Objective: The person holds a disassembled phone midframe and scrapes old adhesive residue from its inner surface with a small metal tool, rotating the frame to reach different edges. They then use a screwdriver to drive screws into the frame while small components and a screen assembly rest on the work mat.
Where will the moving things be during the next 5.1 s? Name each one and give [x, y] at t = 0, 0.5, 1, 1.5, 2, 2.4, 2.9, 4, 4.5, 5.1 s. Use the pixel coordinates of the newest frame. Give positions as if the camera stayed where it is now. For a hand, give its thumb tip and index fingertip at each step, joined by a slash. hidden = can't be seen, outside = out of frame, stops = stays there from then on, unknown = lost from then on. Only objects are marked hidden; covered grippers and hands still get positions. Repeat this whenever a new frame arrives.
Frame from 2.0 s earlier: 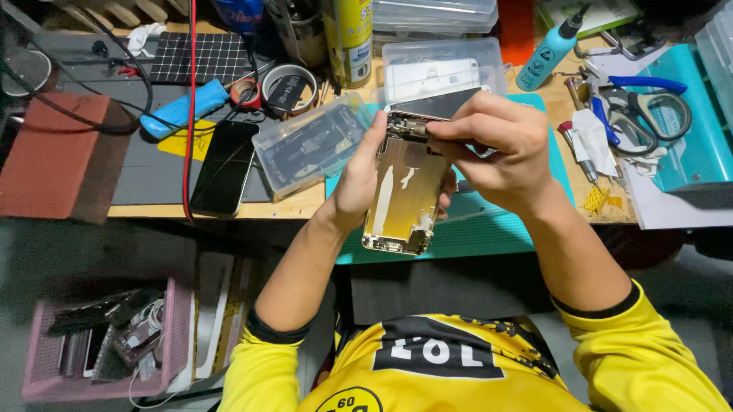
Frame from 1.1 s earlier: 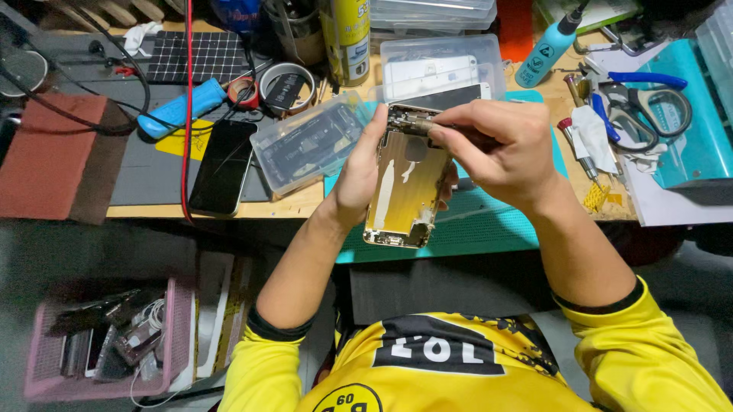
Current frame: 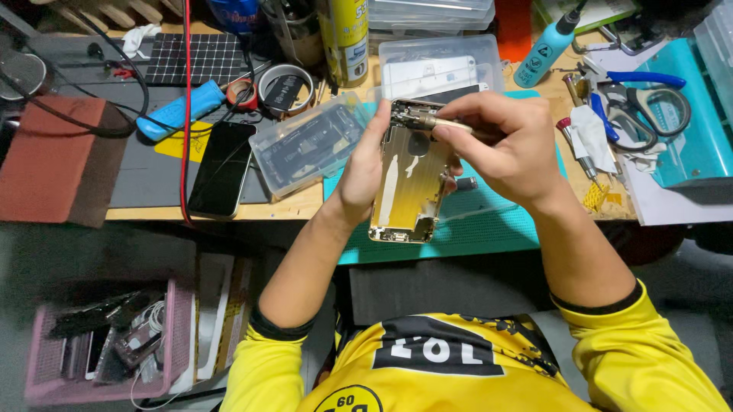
gold metal phone midframe: [410, 172] [412, 173] [370, 157] [319, 145] [328, 144] [352, 147] [391, 170] [391, 183] [394, 181] [405, 177]
metal precision screwdriver: [455, 126] [457, 127] [476, 116] [473, 121] [418, 153] [455, 134] [441, 139] [428, 144] [430, 142] [440, 138]
left hand: [379, 102]/[451, 130] [381, 103]/[452, 129] [319, 95]/[399, 103] [259, 100]/[335, 92] [276, 107]/[343, 92] [303, 100]/[376, 99] [354, 116]/[424, 129] [369, 123]/[434, 148] [371, 120]/[435, 142] [379, 114]/[443, 150]
right hand: [444, 128]/[445, 117] [444, 133]/[449, 117] [473, 122]/[484, 115] [457, 132]/[455, 119] [414, 161]/[419, 161] [447, 141]/[449, 140] [439, 148]/[437, 128] [418, 148]/[419, 131] [422, 146]/[424, 129] [425, 140]/[432, 125]

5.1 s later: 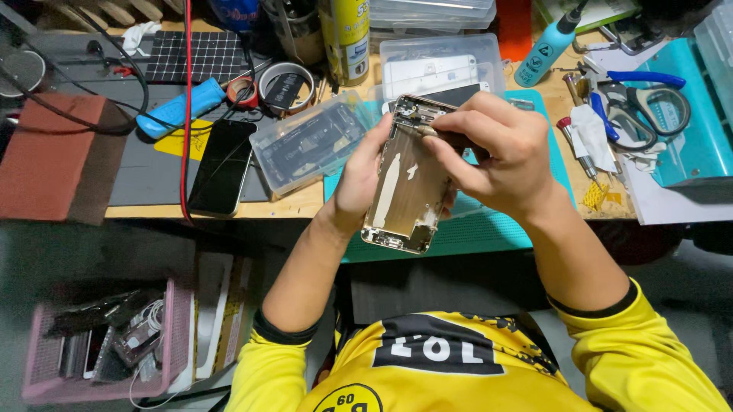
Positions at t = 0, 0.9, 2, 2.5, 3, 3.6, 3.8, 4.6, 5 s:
gold metal phone midframe: [410, 175] [409, 169] [433, 154] [444, 149] [429, 156] [418, 147] [414, 157] [419, 168] [419, 168]
metal precision screwdriver: [447, 136] [438, 130] [465, 116] [477, 112] [463, 118] [487, 116] [467, 126] [458, 132] [457, 134]
left hand: [385, 112]/[448, 149] [382, 110]/[451, 140] [403, 98]/[470, 130] [416, 94]/[482, 122] [398, 102]/[465, 129] [382, 98]/[449, 112] [379, 106]/[448, 133] [385, 115]/[453, 141] [384, 114]/[453, 140]
right hand: [431, 139]/[438, 124] [428, 138]/[432, 118] [448, 122]/[456, 105] [461, 114]/[464, 101] [449, 118]/[447, 105] [479, 120]/[483, 113] [453, 131]/[454, 113] [445, 134]/[442, 117] [446, 137]/[444, 120]

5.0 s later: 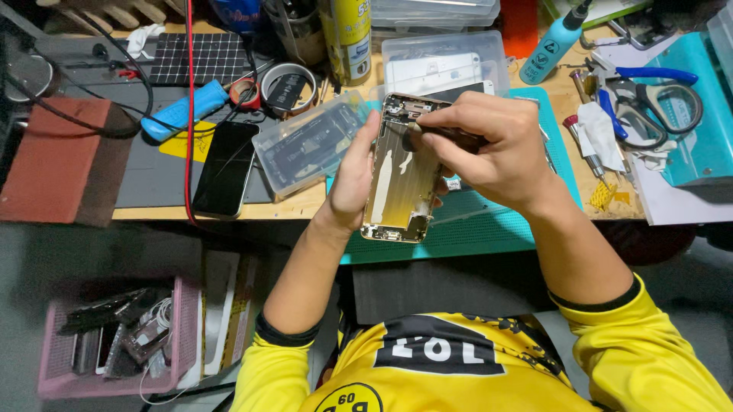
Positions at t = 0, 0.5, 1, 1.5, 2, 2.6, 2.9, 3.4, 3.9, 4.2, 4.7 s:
gold metal phone midframe: [404, 168] [400, 170] [405, 167] [406, 167] [404, 157] [412, 158] [384, 143] [369, 124] [395, 124] [390, 124] [406, 136]
metal precision screwdriver: [442, 133] [437, 133] [443, 130] [447, 130] [456, 116] [463, 120] [491, 109] [495, 119] [468, 128] [458, 139] [525, 95]
left hand: [369, 111]/[440, 139] [366, 113]/[438, 141] [371, 109]/[446, 137] [371, 109]/[445, 138] [365, 101]/[439, 124] [376, 105]/[447, 127] [338, 94]/[410, 106] [318, 89]/[389, 81] [350, 82]/[419, 75] [345, 84]/[412, 77] [367, 92]/[433, 98]
right hand: [431, 136]/[427, 118] [427, 137]/[421, 121] [423, 135]/[427, 116] [429, 134]/[430, 118] [445, 123]/[443, 105] [454, 124]/[448, 111] [485, 119]/[492, 112] [487, 132]/[494, 96] [463, 139]/[463, 139] [455, 139]/[457, 140] [520, 93]/[521, 96]

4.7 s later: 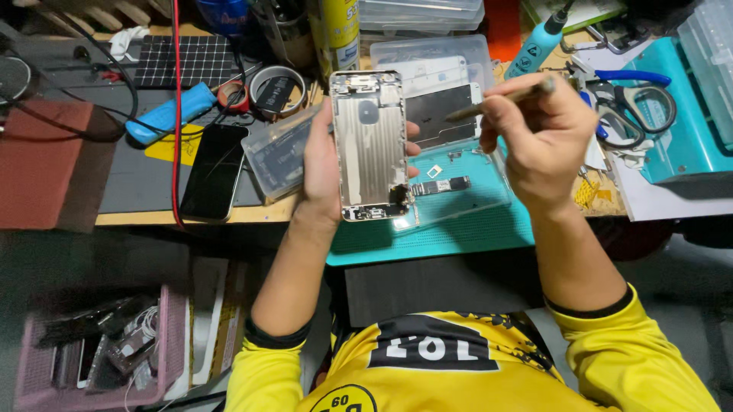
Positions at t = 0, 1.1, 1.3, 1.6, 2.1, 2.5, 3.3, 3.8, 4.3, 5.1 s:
gold metal phone midframe: [370, 147] [383, 175] [386, 174] [387, 173] [390, 174] [389, 172] [389, 167] [387, 168] [385, 168] [308, 130]
metal precision screwdriver: [493, 104] [409, 163] [413, 161] [412, 160] [406, 162] [405, 162] [408, 156] [408, 156] [411, 158] [463, 149]
left hand: [326, 98]/[399, 105] [349, 119]/[407, 141] [353, 117]/[412, 141] [355, 121]/[415, 144] [354, 124]/[416, 143] [349, 124]/[406, 136] [348, 116]/[405, 124] [348, 119]/[414, 141] [343, 116]/[408, 136] [252, 103]/[323, 88]
right hand: [487, 102]/[489, 105] [400, 169]/[401, 153] [402, 168]/[403, 151] [400, 169]/[401, 150] [396, 169]/[391, 152] [397, 168]/[389, 151] [393, 164]/[396, 143] [395, 164]/[396, 148] [399, 166]/[395, 146] [446, 159]/[442, 147]

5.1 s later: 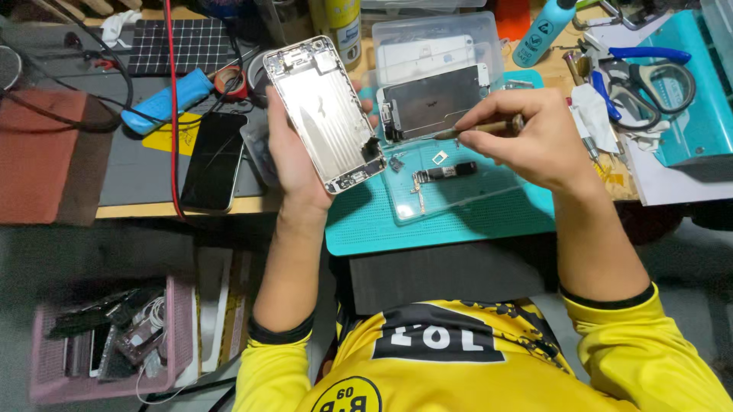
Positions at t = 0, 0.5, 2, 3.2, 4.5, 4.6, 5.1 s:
gold metal phone midframe: [324, 114] [339, 116] [363, 130] [368, 124] [349, 106] [339, 112] [318, 131]
metal precision screwdriver: [481, 128] [424, 143] [512, 121] hidden hidden hidden hidden
curved metal tweezers: [547, 139] [547, 139] [525, 119] [485, 106] [459, 79] [449, 82] [435, 111]
left hand: [267, 88]/[338, 70] [280, 97]/[347, 70] [320, 100]/[382, 83] [318, 92]/[387, 79] [387, 164]/[380, 99] [385, 170]/[340, 70] [371, 177]/[340, 86]
right hand: [465, 138]/[461, 126] [416, 149]/[419, 150] [536, 125]/[535, 121] [469, 107]/[462, 76] [430, 89]/[424, 87] [423, 99]/[417, 98] [430, 112]/[421, 88]

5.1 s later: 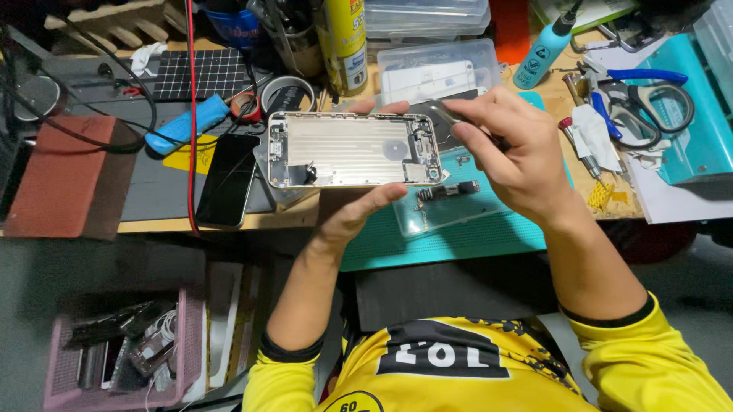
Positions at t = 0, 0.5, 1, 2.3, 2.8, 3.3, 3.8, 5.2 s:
gold metal phone midframe: [354, 150] [365, 156] [364, 156] [374, 165] [378, 170] [378, 156] [379, 152] [387, 147]
curved metal tweezers: [470, 128] [447, 133] [446, 137] [486, 130] [477, 135] [481, 144] [476, 137] [505, 125]
left hand: [405, 192]/[373, 108] [418, 208]/[388, 110] [416, 209]/[390, 109] [427, 208]/[393, 122] [430, 216]/[398, 125] [429, 194]/[394, 117] [429, 189]/[395, 109] [431, 180]/[401, 108]
right hand: [458, 129]/[449, 107] [448, 138]/[448, 123] [450, 139]/[450, 127] [484, 129]/[485, 119] [478, 139]/[482, 126] [477, 152]/[478, 133] [483, 137]/[483, 129] [485, 129]/[489, 120]

